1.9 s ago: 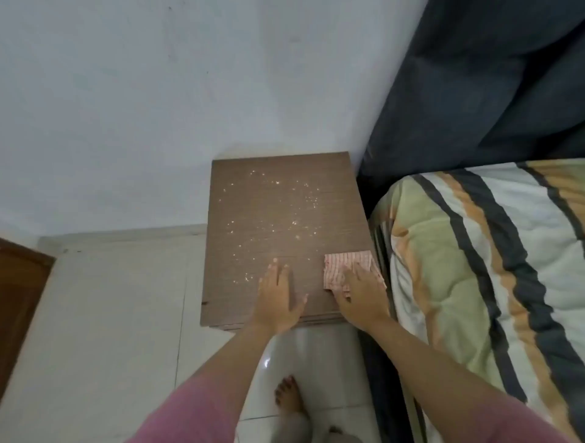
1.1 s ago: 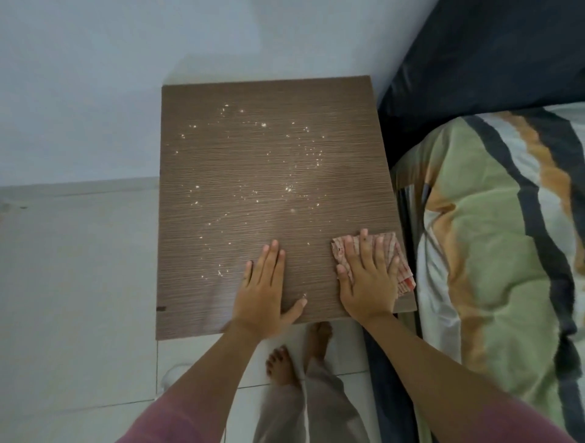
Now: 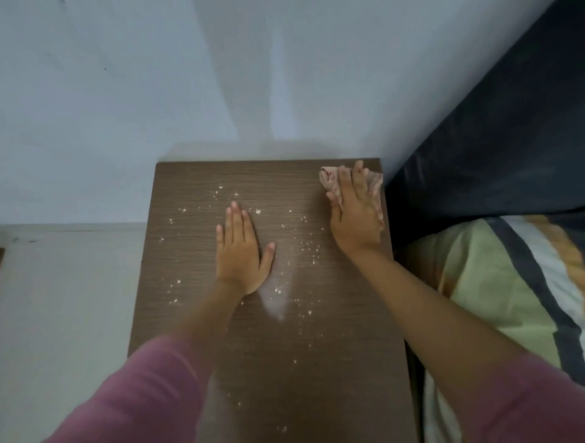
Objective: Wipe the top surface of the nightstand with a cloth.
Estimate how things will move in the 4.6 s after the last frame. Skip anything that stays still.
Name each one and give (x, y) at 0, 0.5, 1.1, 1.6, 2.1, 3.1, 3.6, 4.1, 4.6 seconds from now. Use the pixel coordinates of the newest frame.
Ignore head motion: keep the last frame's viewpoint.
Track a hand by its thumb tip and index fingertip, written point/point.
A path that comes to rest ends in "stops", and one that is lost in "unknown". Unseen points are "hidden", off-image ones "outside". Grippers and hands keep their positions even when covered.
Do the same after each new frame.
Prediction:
red and white checkered cloth: (352, 185) (347, 186) (349, 206) (349, 269) (357, 347) (367, 442) outside (309, 345) (298, 178)
left hand: (273, 239)/(244, 209) (269, 239)/(241, 209) (270, 240)/(241, 210) (275, 262)/(244, 232) (275, 420)/(251, 368) (275, 425)/(251, 370) (276, 426)/(249, 369) (245, 355)/(219, 303) (240, 263)/(221, 224)
right hand: (334, 193)/(345, 168) (330, 190)/(337, 163) (327, 210)/(335, 183) (325, 273)/(335, 243) (331, 354)/(342, 316) outside/(349, 416) outside (310, 351)/(313, 318) (291, 175)/(295, 157)

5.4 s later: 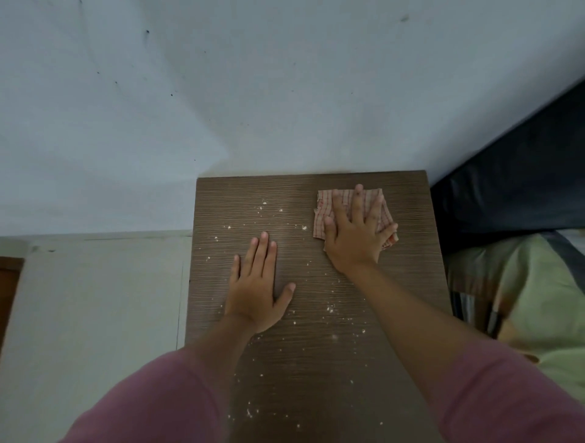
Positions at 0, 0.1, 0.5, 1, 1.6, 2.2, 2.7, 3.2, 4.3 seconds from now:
red and white checkered cloth: (353, 213) (354, 223) (358, 271) (364, 348) (371, 417) outside outside (349, 312) (309, 199)
left hand: (290, 281)/(269, 242) (291, 281)/(269, 242) (292, 282)/(270, 241) (302, 333)/(273, 290) (299, 423)/(273, 373) (300, 424)/(274, 376) outside/(246, 437) (273, 332)/(252, 281) (271, 267)/(248, 225)
right hand: (329, 216)/(338, 189) (330, 227)/(338, 199) (333, 275)/(341, 246) (338, 351)/(348, 317) (344, 423)/(351, 385) outside outside (352, 319)/(350, 285) (289, 205)/(292, 179)

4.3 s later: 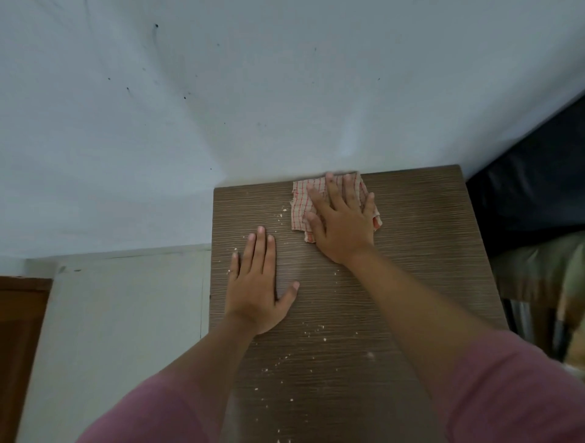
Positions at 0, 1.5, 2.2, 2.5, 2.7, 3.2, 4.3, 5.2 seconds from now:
red and white checkered cloth: (332, 203) (373, 427) outside outside outside (304, 315) (299, 217) (310, 315)
left hand: (296, 278)/(269, 235) outside/(248, 422) outside/(248, 420) outside/(244, 416) outside/(246, 437) (250, 338)/(232, 299) (264, 287)/(238, 247) (256, 438)/(231, 376)
right hand: (312, 211)/(313, 183) (344, 441)/(352, 391) outside outside outside (305, 330)/(315, 311) (281, 225)/(283, 201) (288, 319)/(291, 285)

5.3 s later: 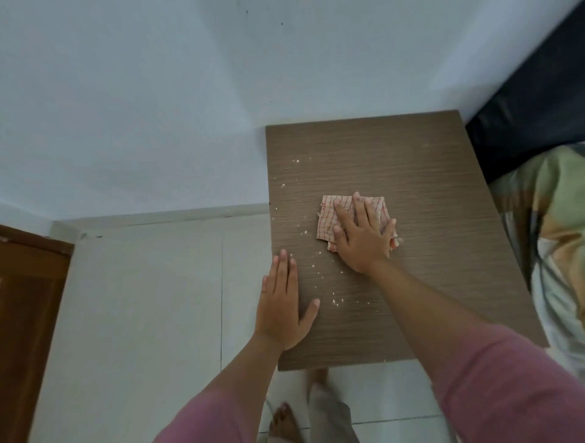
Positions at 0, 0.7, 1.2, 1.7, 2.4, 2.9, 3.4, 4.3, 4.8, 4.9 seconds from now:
red and white checkered cloth: (355, 219) (368, 286) (376, 349) (373, 321) (308, 133) (293, 142) (290, 143) (291, 175) (296, 224) (299, 238)
left hand: (316, 298)/(291, 259) (313, 294)/(289, 259) (314, 329)/(293, 295) (312, 332)/(289, 298) (316, 250)/(280, 213) (315, 248)/(281, 216) (314, 247)/(281, 215) (309, 301)/(284, 272) (307, 307)/(280, 277) (307, 323)/(281, 291)
right hand: (338, 225)/(337, 201) (350, 291)/(348, 262) (365, 364)/(358, 333) (385, 339)/(375, 312) (306, 143)/(306, 118) (291, 145)/(285, 130) (285, 147)/(270, 134) (283, 181)/(271, 166) (288, 230)/(276, 212) (291, 244)/(278, 225)

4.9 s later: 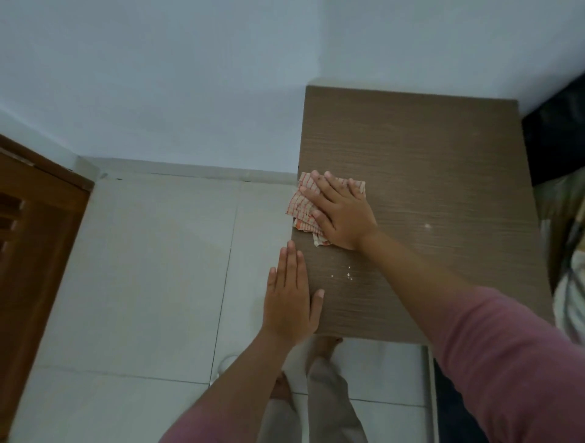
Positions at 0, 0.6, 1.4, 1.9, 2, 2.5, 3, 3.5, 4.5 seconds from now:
red and white checkered cloth: (324, 204) (330, 266) (346, 352) (360, 307) (361, 276) (348, 133) (332, 104) (326, 101) (356, 98)
left hand: (319, 287)/(298, 252) (304, 324)/(288, 292) (303, 326)/(289, 291) (308, 331)/(291, 287) (312, 321)/(293, 279) (330, 236)/(306, 202) stops
right hand: (316, 208)/(306, 187) (323, 273)/(311, 248) (339, 368)/(331, 345) (369, 301)/(357, 276) (371, 270)/(360, 248) (357, 127)/(345, 112) (329, 111)/(322, 95) (318, 113)/(312, 94) (347, 108)/(343, 91)

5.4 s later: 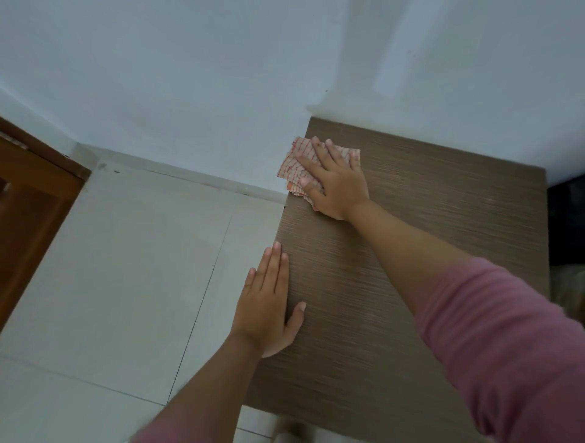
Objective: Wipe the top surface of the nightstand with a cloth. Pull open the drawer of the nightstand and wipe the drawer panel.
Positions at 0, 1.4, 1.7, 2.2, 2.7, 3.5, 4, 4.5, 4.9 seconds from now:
red and white checkered cloth: (316, 168) (278, 384) (289, 400) (281, 401) (258, 416) (295, 425) outside (296, 436) (289, 419)
left hand: (302, 298)/(284, 251) outside/(234, 393) outside/(233, 390) (231, 425)/(237, 385) (217, 424)/(233, 381) (244, 405)/(247, 386) (245, 403)/(248, 380) (235, 396)/(243, 394) (237, 395)/(242, 393)
right hand: (305, 180)/(300, 153) (260, 408)/(260, 359) (275, 423)/(270, 379) (275, 417)/(268, 384) (271, 418)/(234, 412) (298, 428)/(282, 419) outside outside/(327, 434) (271, 415)/(319, 426)

